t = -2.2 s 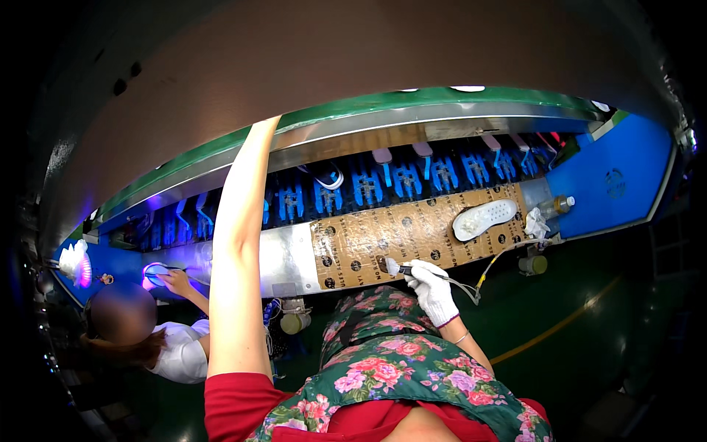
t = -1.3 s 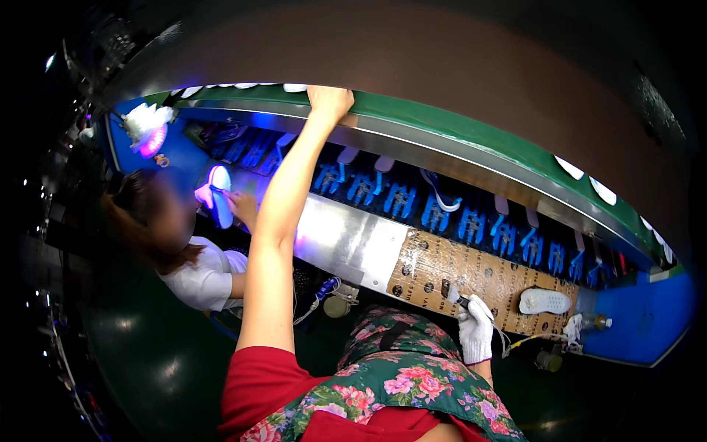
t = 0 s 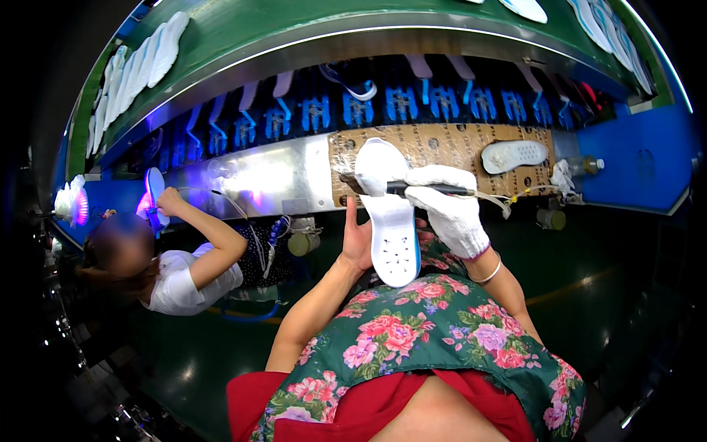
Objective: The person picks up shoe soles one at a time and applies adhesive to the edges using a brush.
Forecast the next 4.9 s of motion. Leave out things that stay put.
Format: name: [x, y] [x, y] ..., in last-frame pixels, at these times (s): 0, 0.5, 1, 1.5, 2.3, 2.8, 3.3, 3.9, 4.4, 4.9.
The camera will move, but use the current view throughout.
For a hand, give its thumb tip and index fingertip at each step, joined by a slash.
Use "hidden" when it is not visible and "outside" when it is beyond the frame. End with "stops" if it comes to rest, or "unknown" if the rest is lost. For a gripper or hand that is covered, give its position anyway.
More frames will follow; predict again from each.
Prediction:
adhesive brush with feed tube: [407, 188] [415, 164] [435, 167] [413, 215] [395, 233] [390, 233] [377, 242] [383, 224] [381, 210] [424, 151]
white shoe sole with blue trim: [389, 214] [393, 196] [405, 204] [386, 187] [348, 162] [344, 147] [370, 150] [397, 170] [394, 150] [381, 152]
left hand: [342, 196]/[414, 202] [354, 186]/[400, 162] [358, 194]/[419, 168] [346, 178]/[392, 155] [301, 167]/[382, 158] [292, 144]/[370, 134] [317, 123]/[397, 133] [403, 132]/[401, 146] [385, 114]/[403, 133] [363, 136]/[401, 139]
right hand: [411, 195]/[409, 177] [420, 183]/[418, 166] [434, 199]/[431, 181] [417, 228]/[412, 215] [400, 251]/[392, 240] [393, 245]/[385, 241] [390, 255]/[380, 250] [392, 242]/[381, 236] [392, 227]/[379, 220] [434, 160]/[430, 145]

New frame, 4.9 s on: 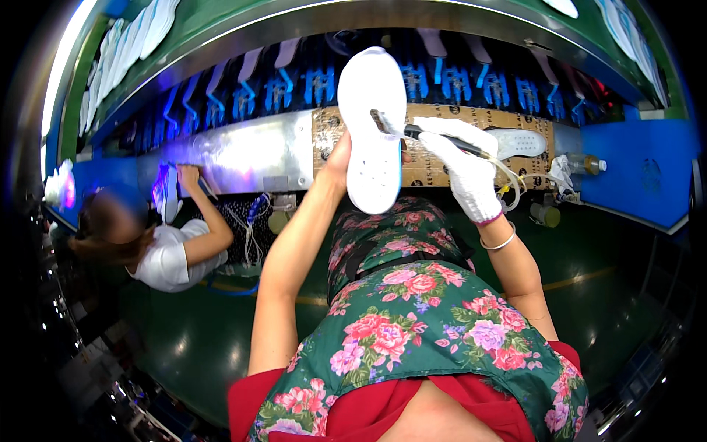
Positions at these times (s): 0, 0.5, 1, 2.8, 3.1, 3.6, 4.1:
adhesive brush with feed tube: [418, 133] [397, 183] [389, 161] [386, 144] [369, 163] [350, 198] [357, 195]
white shoe sole with blue trim: [373, 130] [363, 160] [365, 150] [345, 120] [334, 114] [325, 112] [332, 115]
left hand: [355, 113]/[395, 118] [321, 155]/[356, 146] [322, 171]/[374, 140] [311, 132]/[364, 102] [300, 129]/[364, 103] [283, 128]/[345, 99] [269, 129]/[355, 103]
right hand: [428, 144]/[424, 127] [399, 195]/[395, 184] [397, 179]/[394, 160] [388, 170]/[383, 144] [377, 189]/[374, 165] [356, 217]/[343, 203] [360, 216]/[355, 205]

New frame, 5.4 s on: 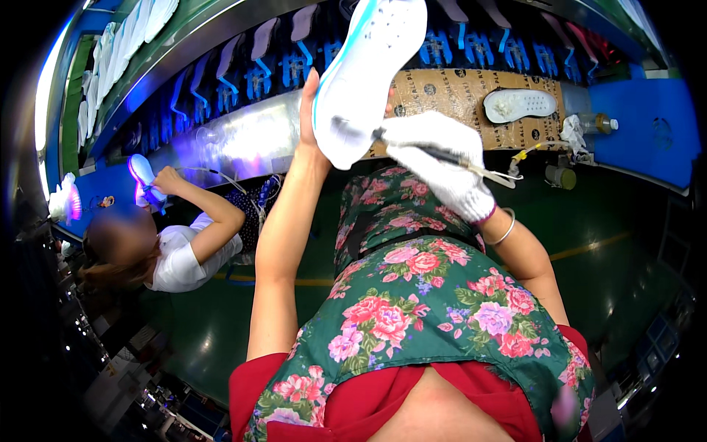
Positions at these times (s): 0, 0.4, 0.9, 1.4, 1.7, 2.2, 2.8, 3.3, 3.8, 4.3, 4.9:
adhesive brush with feed tube: [387, 136] [404, 97] [427, 138] [430, 139] [421, 145] [396, 142] [393, 101] [345, 134] [347, 118] [365, 136] [385, 143]
white shoe sole with blue trim: [365, 75] [367, 92] [298, 78] outside outside outside outside outside hidden hidden hidden
white shoe sole with blue trim: [161, 15] [161, 15] [161, 15] [161, 15] [161, 15] [167, 19] [189, 185] [347, 179] [341, 140] [381, 147] [362, 145]
left hand: [305, 70]/[376, 65] [316, 102]/[373, 91] [250, 113]/[325, 80] outside outside [163, 42]/[159, 38] [140, 195]/[123, 190] [318, 159]/[365, 148] [290, 142]/[362, 111] [338, 140]/[393, 114] [318, 151]/[364, 113]
right hand: [398, 151]/[393, 137] [408, 126]/[400, 113] [441, 144]/[438, 129] [440, 144]/[439, 133] [427, 149]/[427, 139] [403, 142]/[402, 132] [410, 109]/[405, 91] [363, 146]/[357, 124] [361, 137]/[355, 117] [386, 151]/[376, 135] [401, 175]/[384, 156]

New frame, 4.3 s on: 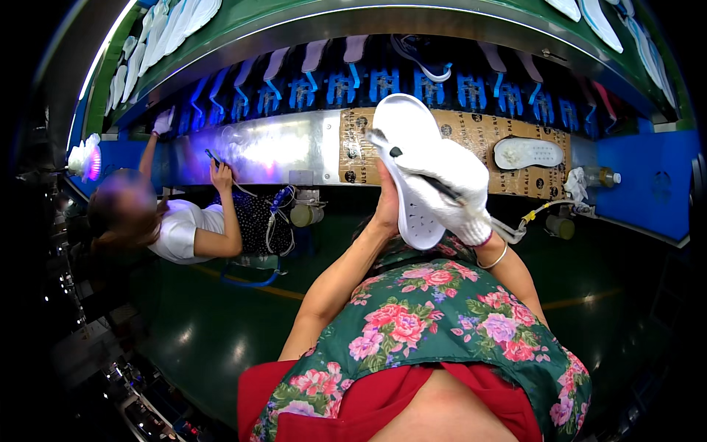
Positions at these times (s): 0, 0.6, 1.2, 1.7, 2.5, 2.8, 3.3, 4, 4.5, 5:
adhesive brush with feed tube: [403, 158] [418, 167] [420, 196] [415, 200] [396, 207] [401, 194] [387, 207] [396, 207] [418, 149] [407, 183]
white shoe sole with blue trim: [410, 171] [401, 169] [387, 167] [385, 139] [366, 121] [381, 120] [391, 136] [390, 153] [387, 151] [380, 171]
left hand: [375, 159]/[423, 145] [355, 165]/[399, 140] [328, 171]/[403, 147] [319, 148]/[402, 138] [309, 118]/[385, 110] [323, 108]/[399, 109] [356, 113]/[398, 122] [388, 118]/[404, 137] [388, 147]/[406, 140] [328, 177]/[379, 150]
right hand: [418, 173]/[413, 158] [426, 196]/[416, 177] [430, 219]/[422, 204] [421, 223]/[412, 214] [408, 223]/[398, 213] [408, 217]/[392, 207] [401, 228]/[385, 221] [411, 212]/[400, 204] [427, 157]/[421, 144] [415, 201]/[407, 189]

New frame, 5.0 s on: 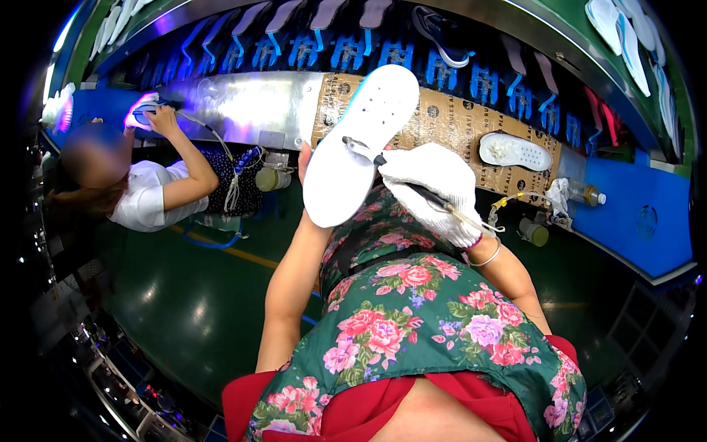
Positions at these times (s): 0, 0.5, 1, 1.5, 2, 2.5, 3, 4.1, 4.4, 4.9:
adhesive brush with feed tube: [387, 165] [374, 138] [362, 128] [348, 118] [335, 132] [356, 121] [334, 177] [348, 194] [348, 187] [370, 149]
white shoe sole with blue trim: [359, 146] [356, 142] [360, 133] [343, 107] [326, 80] [321, 80] [314, 84] [375, 103] [372, 109] [351, 95]
left hand: [299, 144]/[361, 121] [318, 150]/[369, 122] [336, 146]/[378, 121] [318, 127]/[369, 103] [295, 102]/[361, 80] [288, 94]/[348, 71] [272, 100]/[344, 74] [301, 74]/[383, 93] [307, 73]/[383, 90] [302, 76]/[369, 80]
right hand: [393, 186]/[386, 171] [385, 169]/[377, 150] [376, 167]/[380, 126] [350, 144]/[347, 116] [348, 153]/[348, 115] [357, 151]/[347, 134] [346, 188]/[335, 177] [352, 221]/[334, 214] [351, 215]/[337, 210] [376, 168]/[372, 151]

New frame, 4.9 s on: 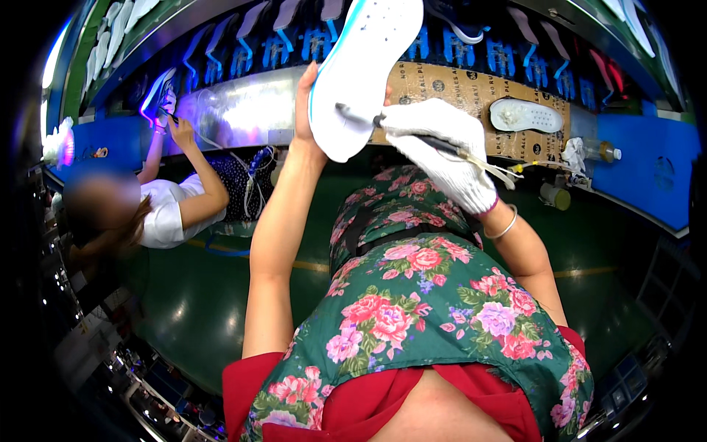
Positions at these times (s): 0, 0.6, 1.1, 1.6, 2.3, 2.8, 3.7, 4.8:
adhesive brush with feed tube: [389, 124] [388, 164] [431, 137] [439, 131] [420, 124] [416, 128] [385, 109] [337, 108]
white shoe sole with blue trim: [361, 72] [351, 87] [323, 78] outside outside outside outside hidden
white shoe sole with blue trim: hidden hidden outside outside outside outside [121, 18] [308, 121]
left hand: [306, 63]/[374, 58] [303, 92]/[365, 84] [275, 114]/[336, 81] [189, 41]/outside outside outside [152, 27]/[142, 27] [289, 110]/[359, 121]
right hand: [397, 143]/[392, 125] [401, 165]/[393, 151] [441, 138]/[438, 127] [451, 134]/[450, 123] [431, 126]/[430, 118] [423, 128]/[424, 120] [395, 107]/[394, 99] [347, 116]/[348, 101]

